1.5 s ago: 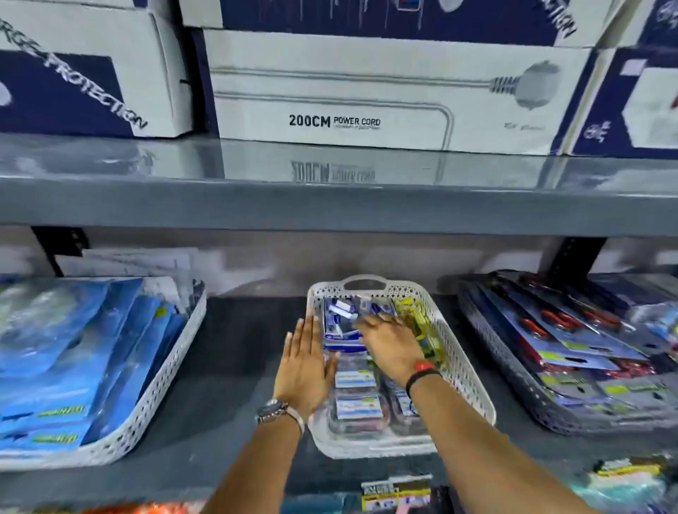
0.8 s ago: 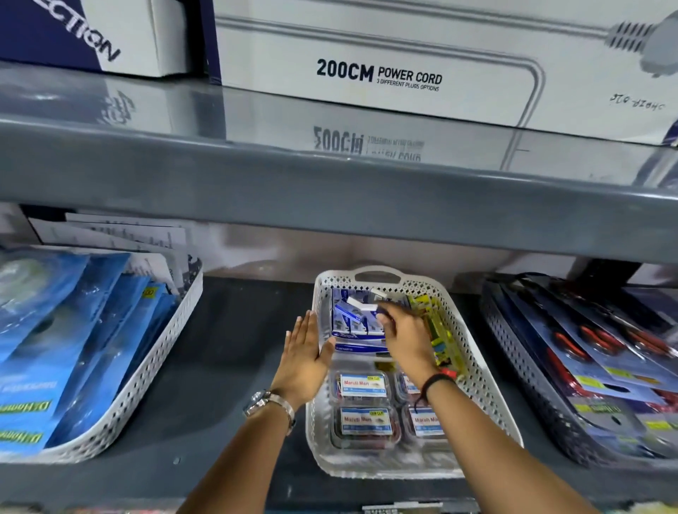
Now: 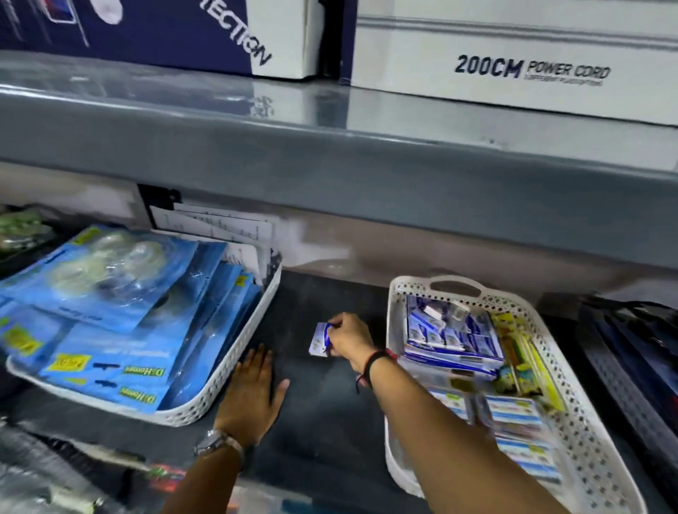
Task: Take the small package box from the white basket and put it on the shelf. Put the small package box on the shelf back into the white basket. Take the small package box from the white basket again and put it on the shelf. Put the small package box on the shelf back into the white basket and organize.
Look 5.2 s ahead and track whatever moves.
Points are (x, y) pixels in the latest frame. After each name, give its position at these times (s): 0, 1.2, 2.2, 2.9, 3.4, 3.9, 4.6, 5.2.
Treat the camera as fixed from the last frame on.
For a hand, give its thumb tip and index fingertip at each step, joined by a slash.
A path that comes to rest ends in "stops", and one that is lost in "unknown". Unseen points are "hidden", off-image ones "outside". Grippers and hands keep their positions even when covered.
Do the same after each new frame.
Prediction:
small blue and white box: (321, 339) (301, 350) stops
small blue and white box: (458, 314) (456, 313) (322, 354) stops
small blue and white box: (431, 316) (431, 316) (431, 316) (432, 312) (395, 292) (337, 360) (335, 353) (335, 353)
left hand: (291, 380)/(267, 344) (425, 350)/(403, 314) (291, 384)/(267, 348) (412, 351)/(391, 310) (385, 353)/(363, 312) (305, 379)/(274, 342) (315, 373)/(289, 335) (392, 350)/(369, 309)
right hand: (330, 331)/(323, 327) (474, 324)/(463, 320) (342, 356)/(329, 357) (425, 314)/(426, 302) (401, 301)/(390, 289) (352, 355)/(346, 365) (370, 316)/(369, 297) (416, 302)/(420, 298)

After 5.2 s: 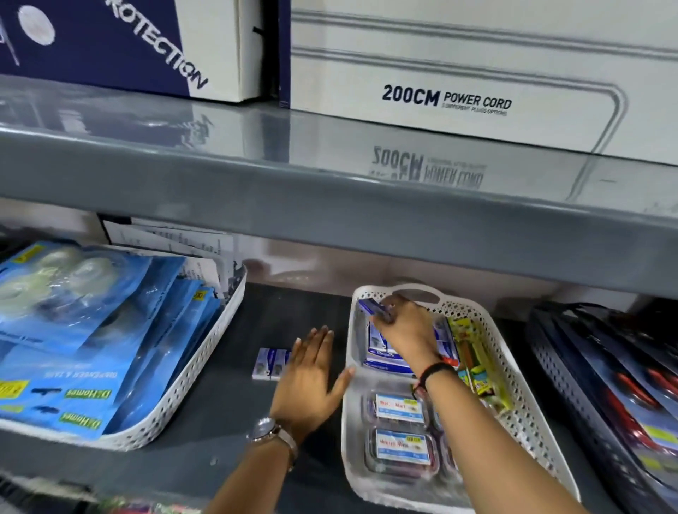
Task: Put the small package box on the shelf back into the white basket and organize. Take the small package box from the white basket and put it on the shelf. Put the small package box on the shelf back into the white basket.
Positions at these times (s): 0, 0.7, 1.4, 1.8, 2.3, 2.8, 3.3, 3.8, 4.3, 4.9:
small blue and white box: (298, 367) (298, 367) (298, 367) (298, 367) (298, 367) (298, 367) (299, 367) (309, 342) (447, 327) (437, 324)
small blue and white box: (374, 309) (316, 370) (318, 367) (350, 312) (440, 331) (424, 322) stops
left hand: (350, 360)/(328, 320) (263, 391)/(235, 352) (266, 392)/(236, 354) (300, 361)/(273, 324) (394, 361)/(361, 320) (394, 355)/(364, 318) (254, 394)/(229, 359) (263, 383)/(238, 358) (388, 351)/(353, 319) (386, 350)/(353, 317)
right hand: (375, 312)/(379, 308) (326, 358)/(322, 359) (317, 383)/(320, 346) (349, 328)/(347, 297) (441, 341)/(434, 321) (426, 323)/(418, 308) (301, 386)/(306, 349) (307, 356)/(308, 325) (453, 338)/(442, 320) (444, 320)/(427, 302)

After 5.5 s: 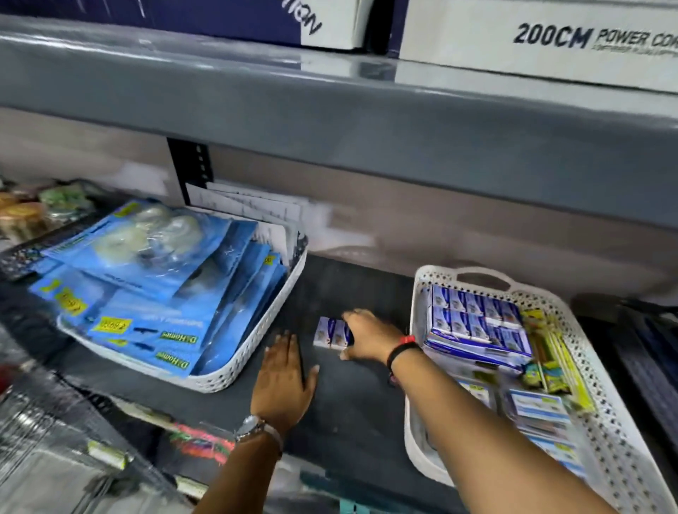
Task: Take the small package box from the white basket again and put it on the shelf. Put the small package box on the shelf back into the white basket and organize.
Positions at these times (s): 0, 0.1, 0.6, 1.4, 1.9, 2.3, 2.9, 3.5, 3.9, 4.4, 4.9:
small blue and white box: (324, 332) (324, 332) (324, 332) (324, 332) (325, 332) (330, 324) (523, 334) stops
small blue and white box: (340, 334) (341, 334) (440, 290) (484, 304) (511, 312) stops
left hand: (317, 359)/(292, 327) (317, 361)/(292, 330) (400, 324)/(367, 291) (454, 341)/(428, 301) (305, 363)/(286, 339) (306, 362)/(286, 337) (468, 333)/(451, 294) (479, 351)/(464, 308) (480, 357)/(462, 314) (481, 349)/(457, 305) (465, 300)/(442, 291)
right hand: (340, 357)/(345, 325) (342, 353)/(346, 323) (445, 301)/(441, 274) (506, 325)/(489, 310) (333, 346)/(332, 322) (329, 340)/(333, 313) (526, 345)/(519, 322) (518, 352)/(509, 317) (486, 358)/(497, 327) (491, 359)/(517, 312) (511, 355)/(526, 316)

